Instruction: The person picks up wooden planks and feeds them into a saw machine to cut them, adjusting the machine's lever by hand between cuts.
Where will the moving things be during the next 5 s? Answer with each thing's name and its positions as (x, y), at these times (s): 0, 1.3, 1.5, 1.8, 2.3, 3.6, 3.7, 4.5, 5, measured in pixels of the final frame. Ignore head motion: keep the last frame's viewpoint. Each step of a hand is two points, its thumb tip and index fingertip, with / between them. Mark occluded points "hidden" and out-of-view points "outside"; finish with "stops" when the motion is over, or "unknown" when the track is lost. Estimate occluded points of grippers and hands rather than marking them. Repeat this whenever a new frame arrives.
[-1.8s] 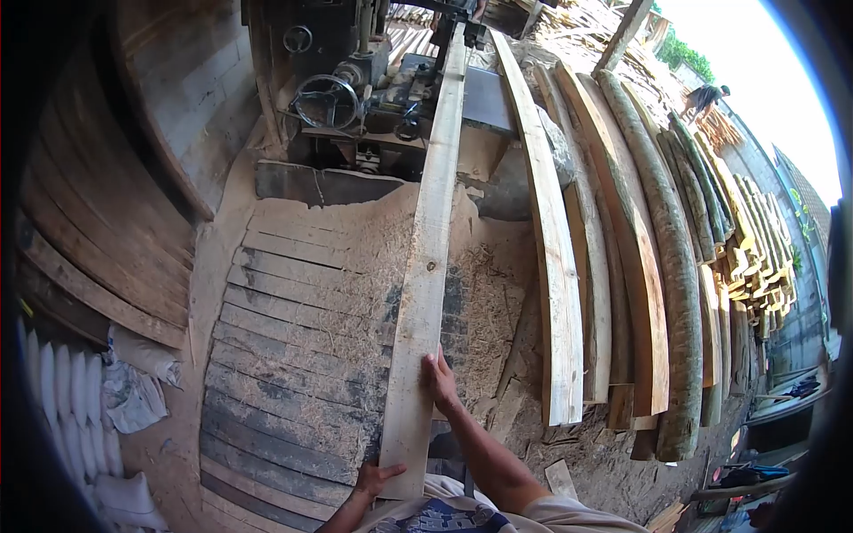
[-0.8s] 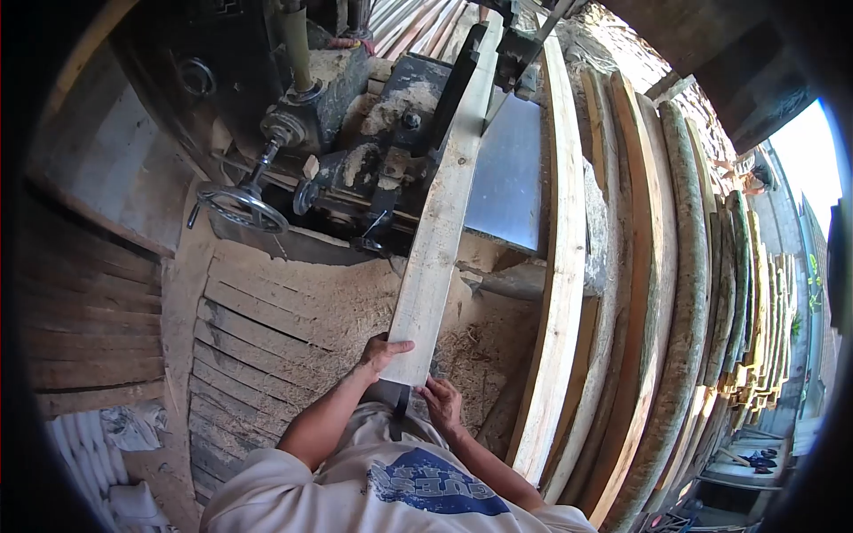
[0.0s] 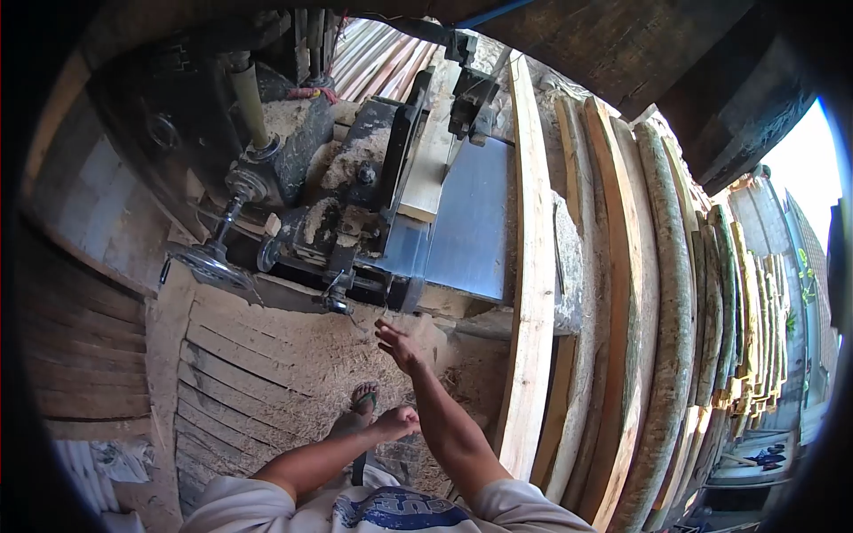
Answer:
pale knotty wooden plank: (534, 247) (503, 518) outside outside outside hidden hidden hidden hidden
left hand: (425, 428)/(414, 425) outside outside outside outside unknown
right hand: (382, 328)/(379, 320) outside outside outside outside unknown

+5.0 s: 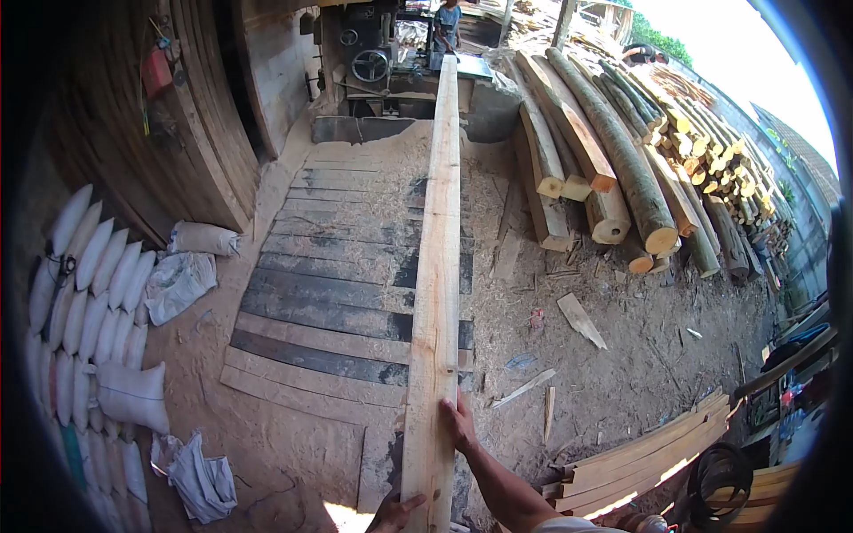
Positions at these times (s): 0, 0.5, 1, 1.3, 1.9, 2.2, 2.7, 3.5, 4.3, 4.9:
pale knotty wooden plank: (439, 253) (439, 206) (444, 142) (447, 121) (447, 88) (447, 76) (447, 67) (449, 61) (450, 42) (450, 62)
left hand: (422, 500)/(418, 488) (425, 428)/(418, 431) (436, 315)/(426, 326) (442, 250)/(435, 264) (444, 160)/(440, 172) (445, 121)/(443, 132) (446, 96)/(443, 105) (439, 69)/(431, 77) (419, 87)/(413, 91) (446, 81)/(441, 88)
right hand: (445, 401)/(454, 387) (446, 326)/(451, 317) (452, 233)/(457, 233) (454, 191)/(458, 193) (454, 128)/(456, 132) (453, 103)/(455, 109) (452, 86)/(454, 89) (455, 68)/(456, 72) (474, 123)/(477, 129) (487, 160)/(489, 167)

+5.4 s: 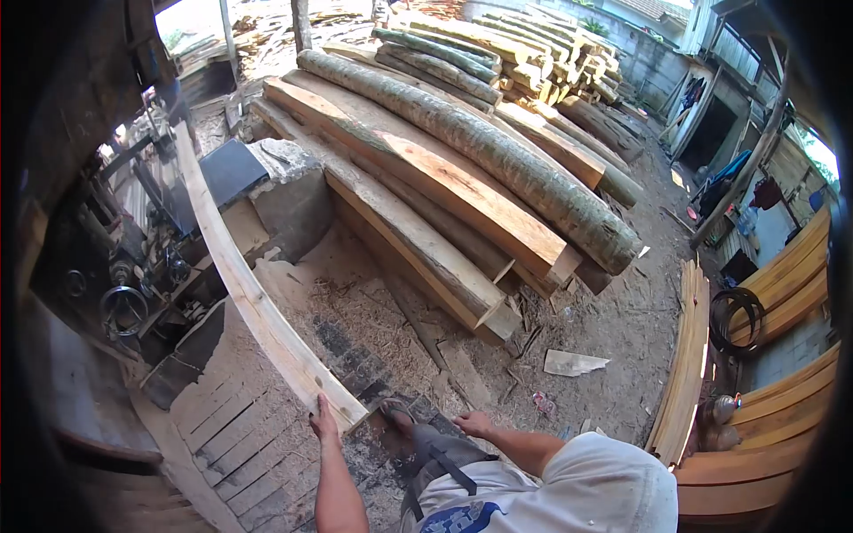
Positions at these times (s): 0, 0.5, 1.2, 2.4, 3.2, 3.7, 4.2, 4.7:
pale knotty wooden plank: (240, 282) (361, 433) outside outside outside (293, 471) (199, 321) (176, 245)
left hand: (321, 393)/(320, 402) (507, 532)/(499, 526) outside outside outside outside (333, 476)/(338, 474) (239, 347)/(242, 351)
right hand: (450, 419)/(458, 421) (517, 522)/(509, 516) outside outside outside (393, 518)/(386, 501) (264, 379)/(269, 372) (227, 312)/(233, 304)

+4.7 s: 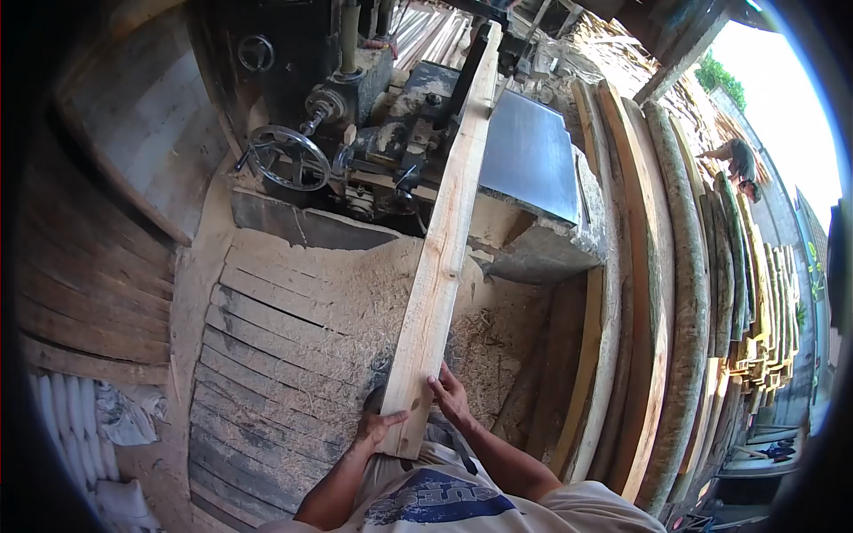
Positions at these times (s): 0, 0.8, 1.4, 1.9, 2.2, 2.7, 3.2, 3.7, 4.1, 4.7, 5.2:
pale knotty wooden plank: (449, 227) (477, 110) (496, 80) hidden hidden hidden hidden hidden hidden hidden hidden
thick orange timber beam with bark: (656, 286) (656, 286) (656, 286) (656, 286) (656, 286) (656, 286) (656, 286) (656, 286) (656, 286) (656, 286) (658, 412)
left hand: (405, 416)/(395, 398) (445, 221)/(442, 235) (388, 344)/(373, 334) (488, 465)/(481, 455) (503, 471)/(498, 462) (587, 521)/(583, 515) (545, 496)/(531, 497) outside outside outside outside
right hand: (430, 378)/(438, 359) (471, 184)/(472, 180) (477, 472)/(473, 472) (429, 511)/(417, 507) outside outside outside outside unknown

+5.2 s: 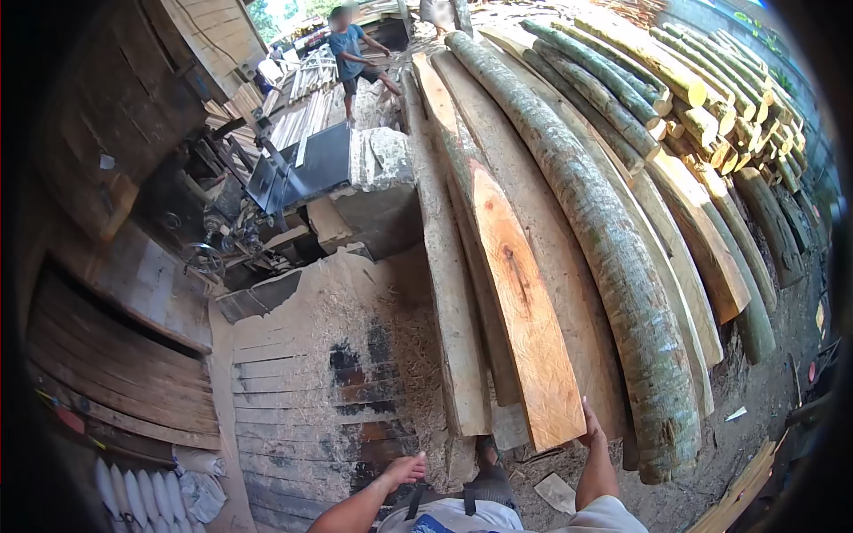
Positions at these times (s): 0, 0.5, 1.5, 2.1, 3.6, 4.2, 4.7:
thick orange timber beam with bark: (507, 253) (515, 262) (327, 288) (341, 274) (340, 508) outside outside
left hand: (423, 453)/(424, 465) (513, 400)/(544, 406) (284, 422)/(304, 423) unknown
right hand: (584, 398)/(563, 401) (578, 396)/(561, 400) (321, 427)/(317, 428) (273, 376)/(290, 368) outside unknown

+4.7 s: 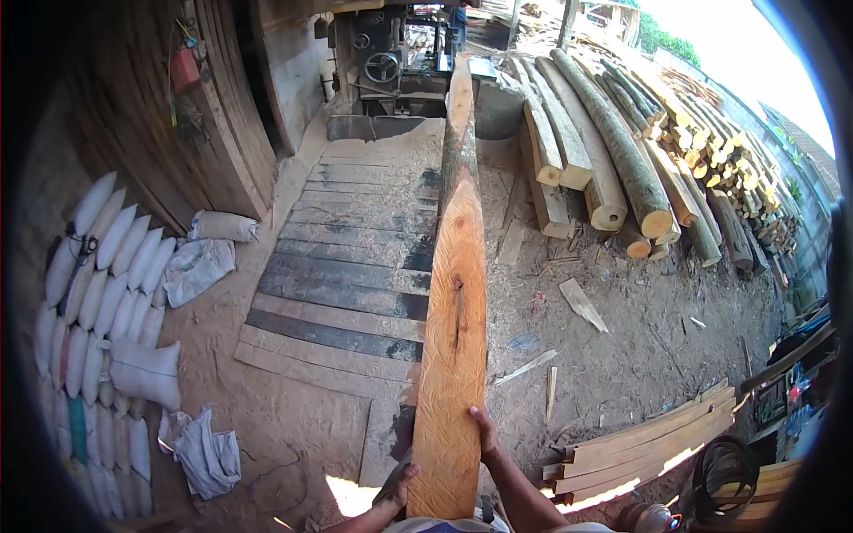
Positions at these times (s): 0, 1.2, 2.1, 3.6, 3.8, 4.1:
thick orange timber beam with bark: (458, 273) (446, 315) (446, 270) (446, 169) (449, 154) (449, 143)
left hand: (413, 466)/(424, 455) (400, 509)/(419, 494) (399, 466)/(415, 457) (408, 298)/(420, 306) (413, 269)/(426, 277) (417, 245)/(429, 255)
right hand: (474, 410)/(463, 400) (460, 453)/(444, 445) (458, 406)/(447, 399) (457, 245)/(448, 255) (460, 222)/(451, 233) (460, 201)/(453, 213)

